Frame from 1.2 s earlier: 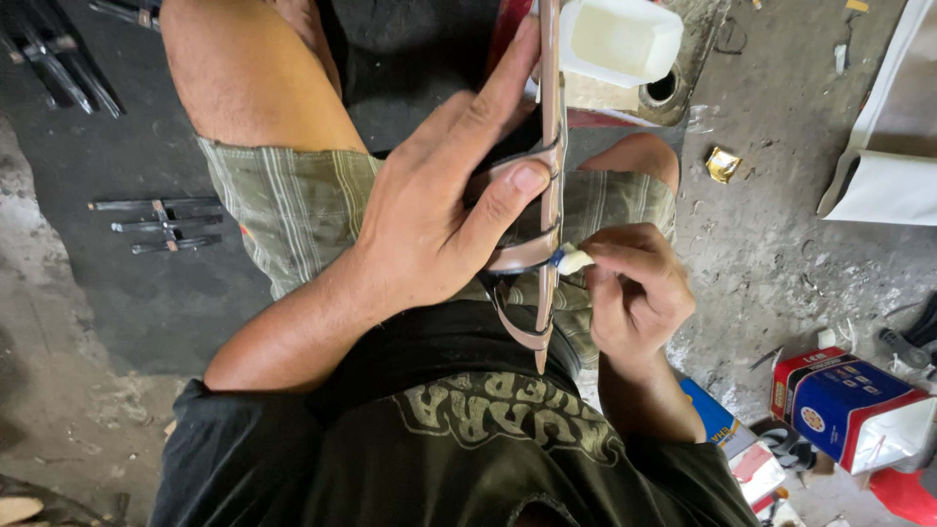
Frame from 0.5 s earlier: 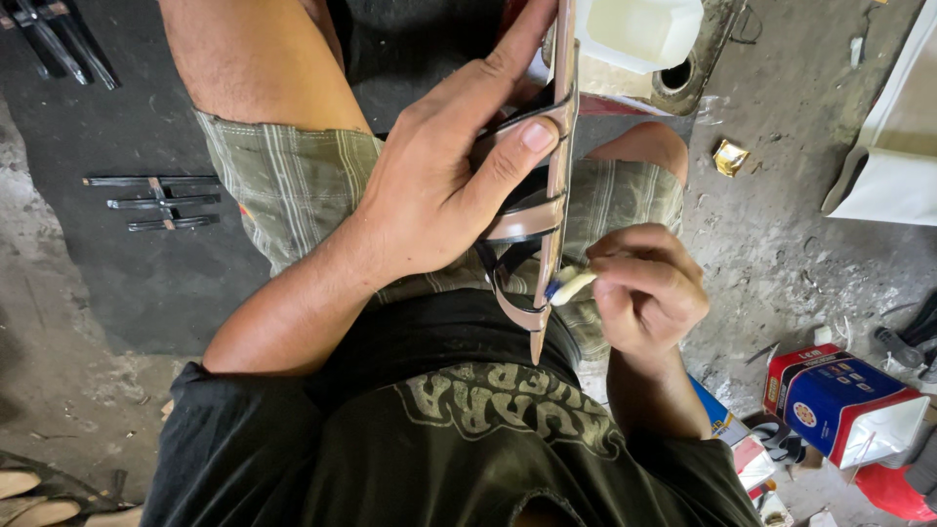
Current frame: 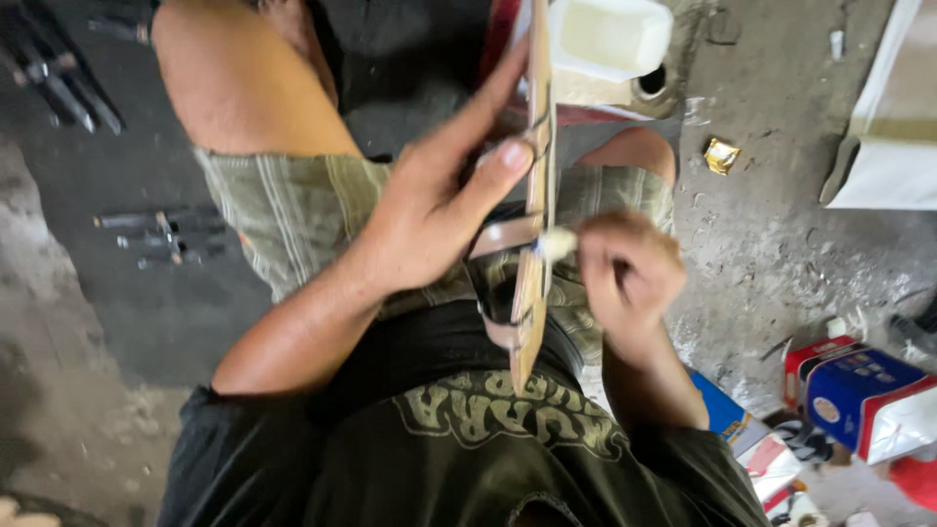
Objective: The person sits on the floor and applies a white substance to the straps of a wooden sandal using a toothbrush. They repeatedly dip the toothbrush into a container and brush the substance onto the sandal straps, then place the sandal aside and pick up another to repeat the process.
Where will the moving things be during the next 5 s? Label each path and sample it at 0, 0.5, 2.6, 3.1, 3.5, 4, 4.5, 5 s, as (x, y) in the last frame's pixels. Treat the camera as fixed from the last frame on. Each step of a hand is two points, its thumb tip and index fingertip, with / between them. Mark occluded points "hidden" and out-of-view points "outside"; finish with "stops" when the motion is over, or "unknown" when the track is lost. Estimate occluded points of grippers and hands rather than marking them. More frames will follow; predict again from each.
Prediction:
blue and white toothbrush: (577, 243) (563, 234) (640, 6) (629, 33) (607, 36) (638, 120) (641, 201) (675, 84)
tan sandal with pinkish-brown straps: (533, 190) (528, 150) hidden hidden hidden hidden hidden hidden
tan sandal with pinkish-brown straps: hidden hidden hidden hidden hidden outside (550, 120) (490, 181)
left hand: (515, 158)/(505, 57) (493, 198)/(428, 96) unknown
right hand: (584, 234)/(583, 231) (642, 175)/(579, 156) (573, 44)/(592, 48) (582, 50)/(596, 48) (566, 48)/(581, 45) (547, 138)/(582, 143) (567, 243)/(605, 242) (675, 104)/(685, 99)

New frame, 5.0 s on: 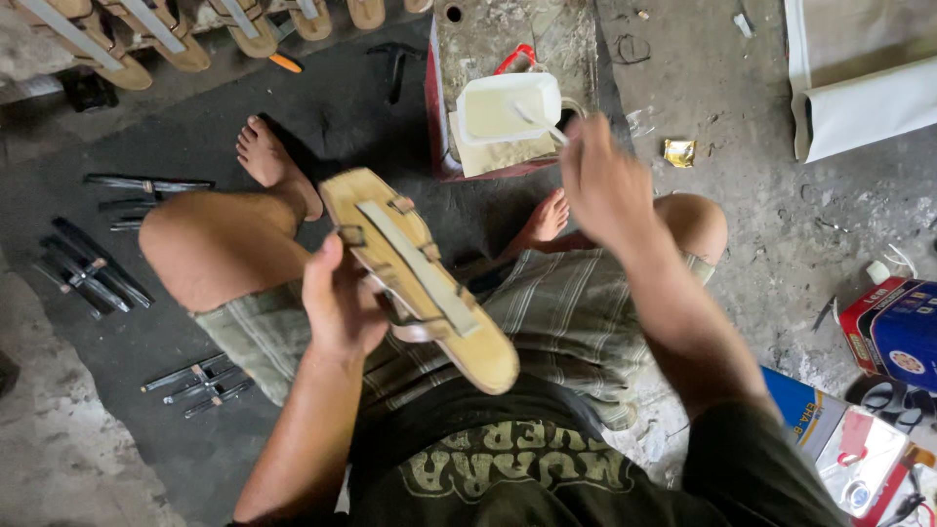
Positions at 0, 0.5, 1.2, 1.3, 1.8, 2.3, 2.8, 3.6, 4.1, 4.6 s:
blue and white toothbrush: (559, 136) (562, 128) (530, 246) (533, 244) (538, 272) (537, 265) (543, 261) (548, 260) (554, 277) (556, 251)
tan sandal with pinkish-brown straps: (416, 275) (399, 245) (437, 202) (434, 203) (429, 204) (460, 238) (476, 262) (484, 267) (486, 286) (503, 305)
left hand: (341, 238)/(396, 204) (437, 283)/(353, 222) (463, 276)/(472, 265) (459, 275)/(472, 265) (458, 277)/(467, 264) (483, 300)/(465, 252) (494, 326)/(461, 231) (504, 325)/(455, 206) (493, 328)/(448, 202) (487, 340)/(472, 223)
right hand: (565, 152)/(574, 144) (572, 125)/(564, 115) (533, 253)/(533, 239) (537, 250)/(540, 239) (530, 272)/(531, 263) (526, 276)/(527, 261) (539, 264)/(532, 251) (544, 262)/(545, 250) (552, 279)/(551, 267) (553, 250)/(549, 241)

